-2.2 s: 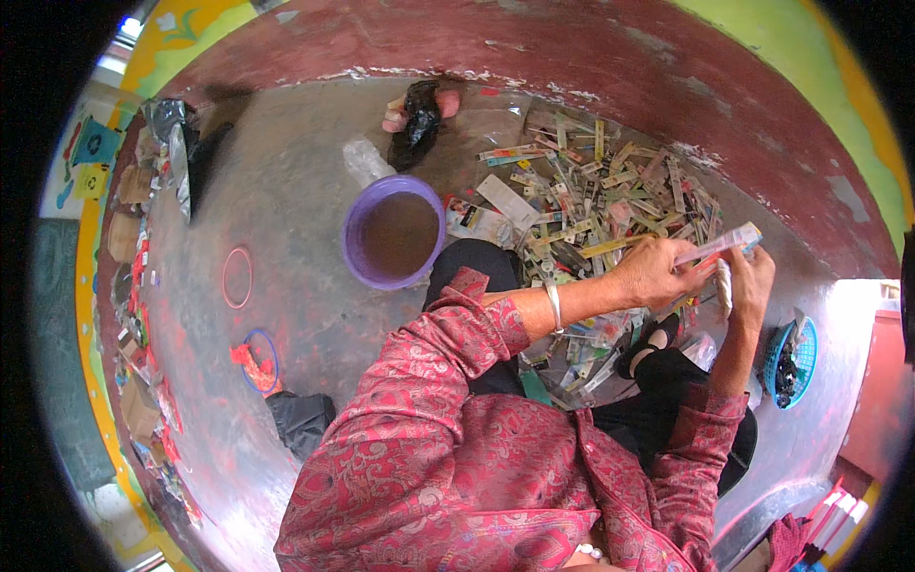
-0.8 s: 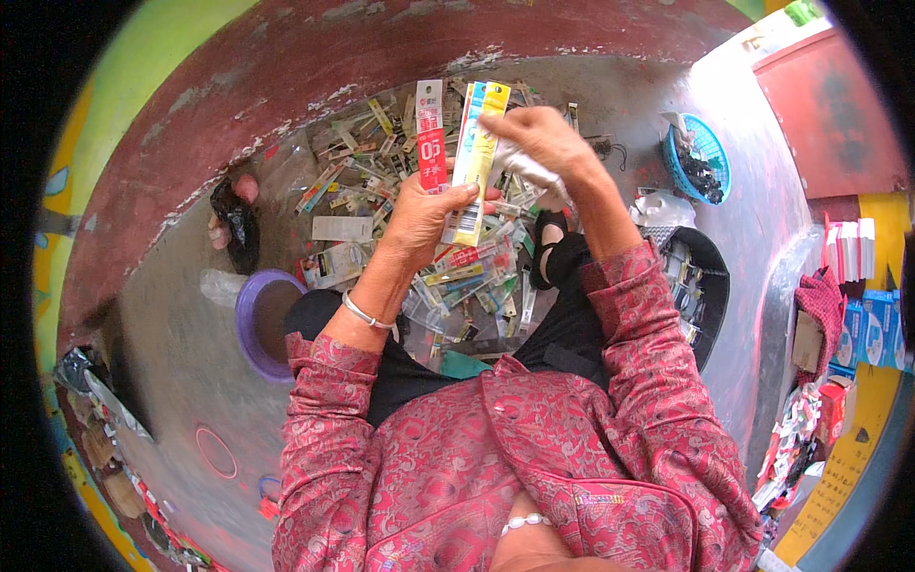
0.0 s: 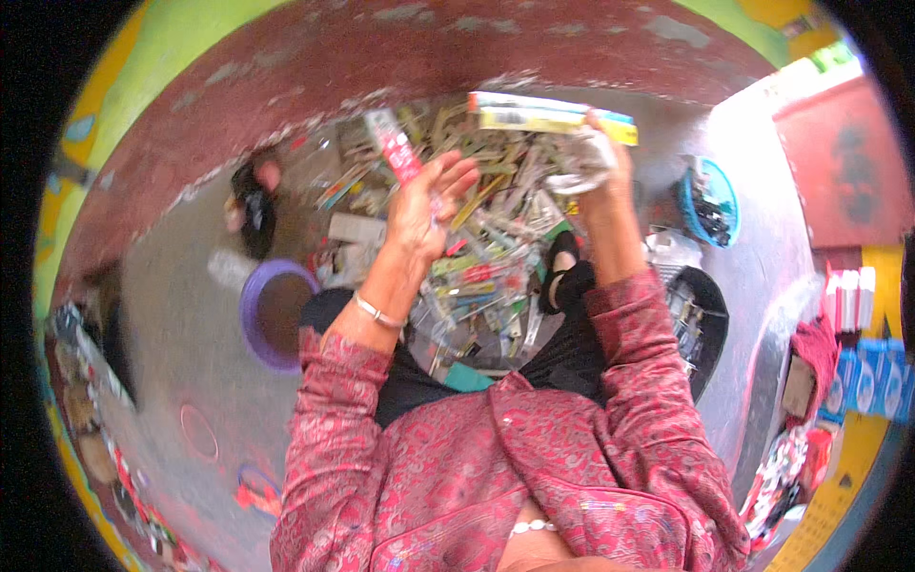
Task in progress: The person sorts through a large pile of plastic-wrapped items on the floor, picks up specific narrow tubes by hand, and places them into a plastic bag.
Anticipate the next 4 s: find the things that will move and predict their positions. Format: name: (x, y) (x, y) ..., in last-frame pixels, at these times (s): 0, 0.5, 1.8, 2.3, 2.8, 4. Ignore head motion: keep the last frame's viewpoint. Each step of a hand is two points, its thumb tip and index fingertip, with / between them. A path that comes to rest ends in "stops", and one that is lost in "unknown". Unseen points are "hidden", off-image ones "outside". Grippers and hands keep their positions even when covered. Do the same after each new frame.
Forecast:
bunch of colorful pen refill packets: (548, 117) (462, 144) (471, 131) (467, 133) (508, 174) (506, 179)
white wiping cloth: (583, 162) (497, 219) (501, 250) (508, 258) (539, 180) (582, 199)
left hand: (446, 160)/(460, 157) (448, 135)/(457, 133) (477, 155)/(497, 151) (484, 162)/(492, 150) (522, 214)/(527, 198) (509, 203)/(533, 200)
right hand: (592, 116)/(584, 126) (500, 155)/(491, 156) (470, 204)/(468, 214) (475, 208)/(481, 220) (548, 117)/(551, 116) (534, 146)/(521, 144)

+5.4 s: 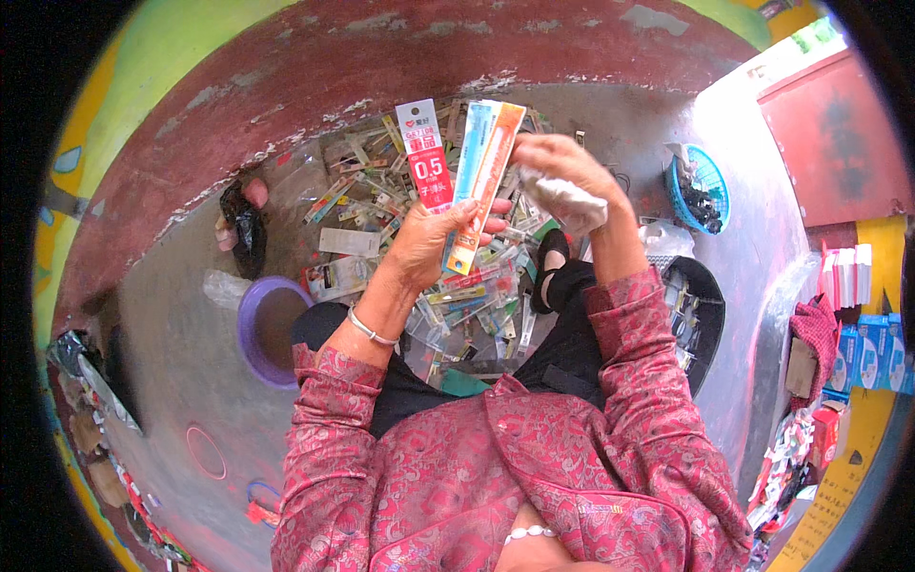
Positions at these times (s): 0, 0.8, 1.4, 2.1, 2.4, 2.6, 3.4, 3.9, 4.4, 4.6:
bunch of colorful pen refill packets: (469, 172) (450, 177) (446, 168) (457, 186) (433, 179) (421, 161) (435, 168) (469, 192) (472, 189) (426, 185)
white wiping cloth: (568, 202) (543, 198) (532, 195) (568, 145) (556, 161) (548, 173) (513, 221) (528, 142) (546, 186) (574, 159)
left hand: (474, 199)/(487, 186) (461, 192)/(482, 185) (476, 197)/(483, 183) (473, 214)/(481, 193) (454, 203)/(467, 183) (444, 180)/(462, 169) (463, 194)/(467, 176) (476, 229)/(487, 208) (460, 200)/(488, 196) (448, 191)/(477, 189)
right hand: (523, 135)/(505, 149) (491, 162)/(478, 155) (496, 150)/(495, 158) (575, 99)/(575, 89) (500, 170)/(480, 157) (551, 140)/(541, 129) (477, 155)/(480, 178) (529, 102)/(537, 103) (503, 130)/(501, 136) (567, 96)/(559, 98)

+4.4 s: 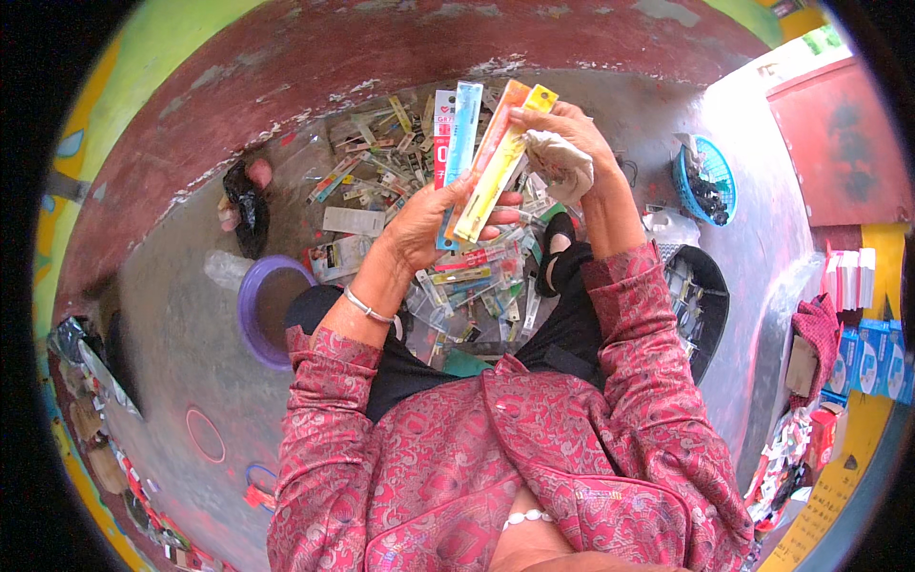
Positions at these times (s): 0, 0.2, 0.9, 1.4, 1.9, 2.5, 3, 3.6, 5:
bunch of colorful pen refill packets: (483, 163) (437, 158) (446, 143) (436, 159) (478, 172) (490, 170) (479, 141) (479, 156) (421, 154)
white wiping cloth: (559, 163) (588, 138) (591, 147) (593, 154) (540, 183) (536, 178) (499, 178) (540, 158) (528, 213)
left hand: (471, 173)/(499, 172) (459, 165)/(488, 165) (449, 171)/(469, 158) (462, 177)/(480, 159) (472, 177)/(508, 186) (478, 176)/(506, 182) (475, 173)/(485, 188) (455, 157)/(487, 171) (430, 151)/(450, 142)
right hand: (517, 105)/(514, 112) (582, 74)/(574, 77) (471, 189)/(447, 167) (574, 88)/(566, 99) (505, 122)/(495, 135) (508, 119)/(499, 119) (482, 128)/(482, 131) (516, 112)/(514, 99) (500, 161)/(496, 131)

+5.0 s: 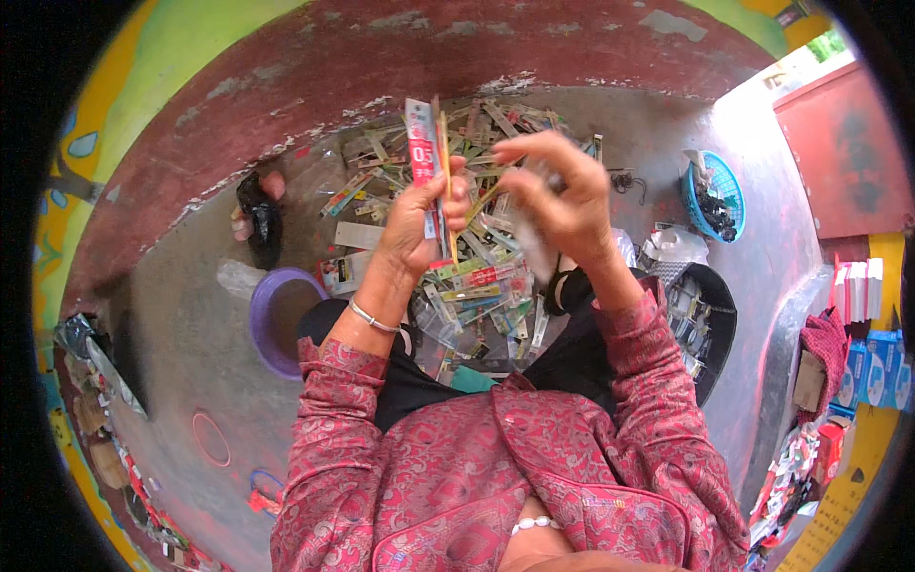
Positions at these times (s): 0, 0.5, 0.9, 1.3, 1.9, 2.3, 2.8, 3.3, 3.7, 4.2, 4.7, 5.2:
bunch of colorful pen refill packets: (433, 174) (483, 208) (483, 216) (478, 210) (465, 203) (401, 173) (418, 158) (421, 148) (501, 179) (462, 205) (402, 179) (438, 186)
white wiping cloth: (535, 236) (579, 139) (538, 215) (526, 205) (534, 153) (454, 253) (484, 255) (475, 258) (489, 229) (548, 166) (574, 140) (507, 221)
left hand: (442, 172)/(462, 163) (480, 215)/(525, 204) (479, 211)/(526, 219) (497, 221)/(504, 217) (463, 205)/(474, 209) (388, 147)/(406, 157) (447, 170)/(456, 176) (456, 169)/(460, 160) (498, 236)/(500, 233) (489, 222)/(493, 225) (422, 178)/(432, 181) (452, 188)/(465, 193)
right hand: (508, 185)/(505, 156) (595, 85)/(597, 84) (490, 157)/(489, 130) (491, 142)/(501, 140) (550, 100)/(547, 106) (425, 215)/(422, 216) (440, 221)/(444, 228) (446, 207)/(446, 203) (467, 148)/(478, 144) (461, 124)/(464, 117) (566, 116)/(557, 120) (507, 207)/(508, 208)

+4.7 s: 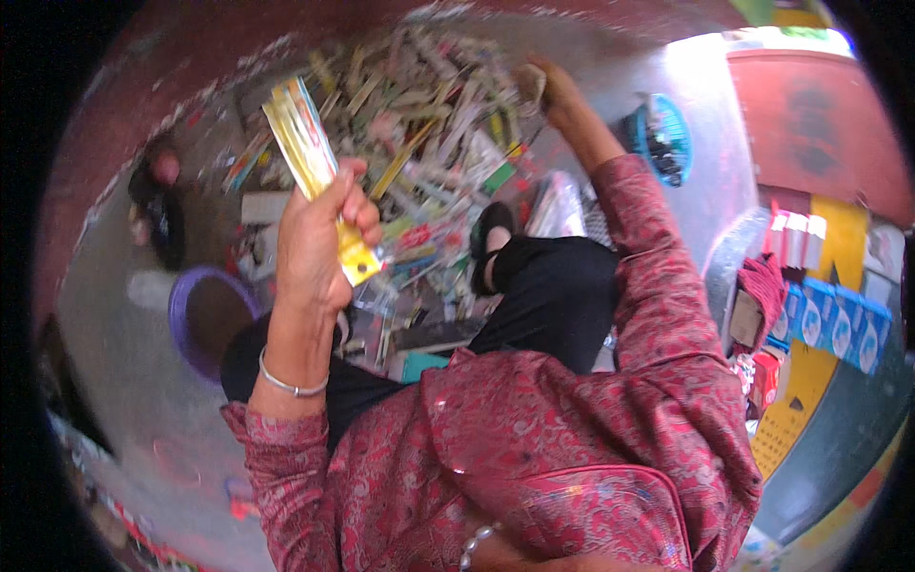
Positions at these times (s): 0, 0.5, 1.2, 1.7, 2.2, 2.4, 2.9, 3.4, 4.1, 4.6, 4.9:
bunch of colorful pen refill packets: (317, 174) (366, 167) (624, 173) (649, 215) (567, 206) (578, 201) (564, 200) (556, 198) (553, 189) (554, 196) (558, 196)
white wiping cloth: (530, 86) (438, 172) hidden hidden hidden hidden hidden hidden hidden hidden hidden
translucent plastic bag: (558, 207) (558, 207) (558, 207) (580, 216) (577, 199) (583, 202) (573, 200) (565, 201) (564, 191) stops
left hand: (347, 169)/(359, 168) (385, 168)/(401, 169) (532, 142)/(526, 154) (550, 197)/(563, 193) (563, 182)/(576, 173) (562, 185)/(579, 172) (550, 184)/(569, 176) (548, 179)/(564, 172) (548, 178)/(562, 163) (543, 183)/(564, 169) (531, 176)/(550, 160)
right hand: (523, 57)/(511, 62) (439, 156)/(439, 156) (636, 162)/(618, 162) (652, 200)/(638, 205) (574, 201)/(575, 198) (584, 202)/(593, 189) (576, 203)/(579, 192) (565, 199)/(566, 195) (559, 200)/(566, 194) (576, 222)/(574, 219) (580, 225)/(577, 223)

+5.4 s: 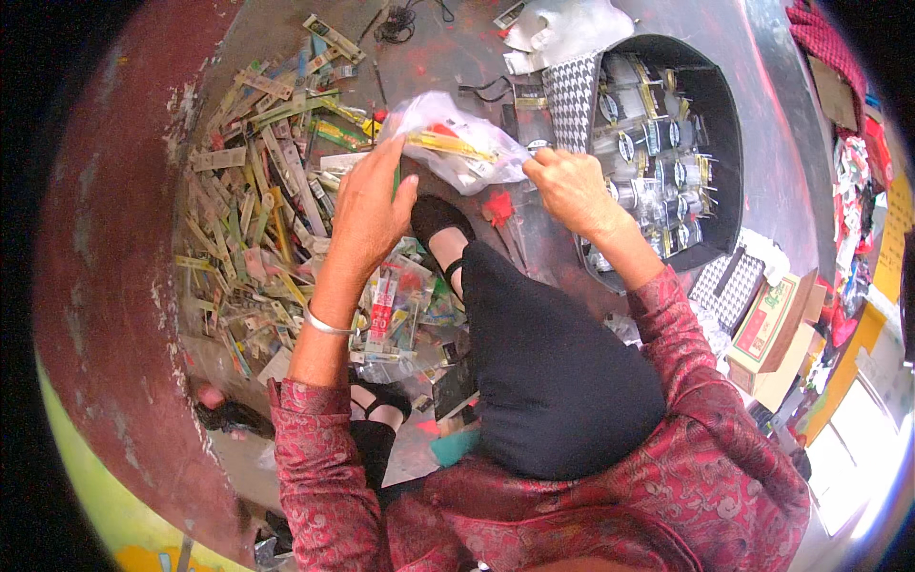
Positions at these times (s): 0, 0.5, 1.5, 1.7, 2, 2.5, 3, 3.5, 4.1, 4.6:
white wiping cloth: hidden hidden (271, 190) (308, 230) (336, 258) (285, 209) hidden hidden (174, 357) (213, 489)
translucent plastic bag: (455, 143) (458, 134) (436, 185) stops
green-topped pen refill packet: hidden hidden hidden hidden hidden hidden hidden (279, 218) (156, 367) (203, 498)
left hand: (406, 179)/(400, 135) (397, 186)/(389, 134) (337, 451)/(317, 431) (345, 463)/(327, 444) (348, 472)/(326, 451) (343, 472)/(321, 450) (349, 470)/(331, 448) (352, 474)/(333, 450) (262, 479)/(241, 466) (284, 521)/(283, 498)
right hand: (538, 174)/(537, 172) (571, 165)/(575, 165) (261, 211)/(276, 179) (267, 238)/(268, 213) (342, 251)/(326, 249) (277, 210)/(287, 204) (255, 237)/(233, 243) (316, 234)/(312, 230) (159, 374)/(161, 365) (202, 498)/(200, 480)

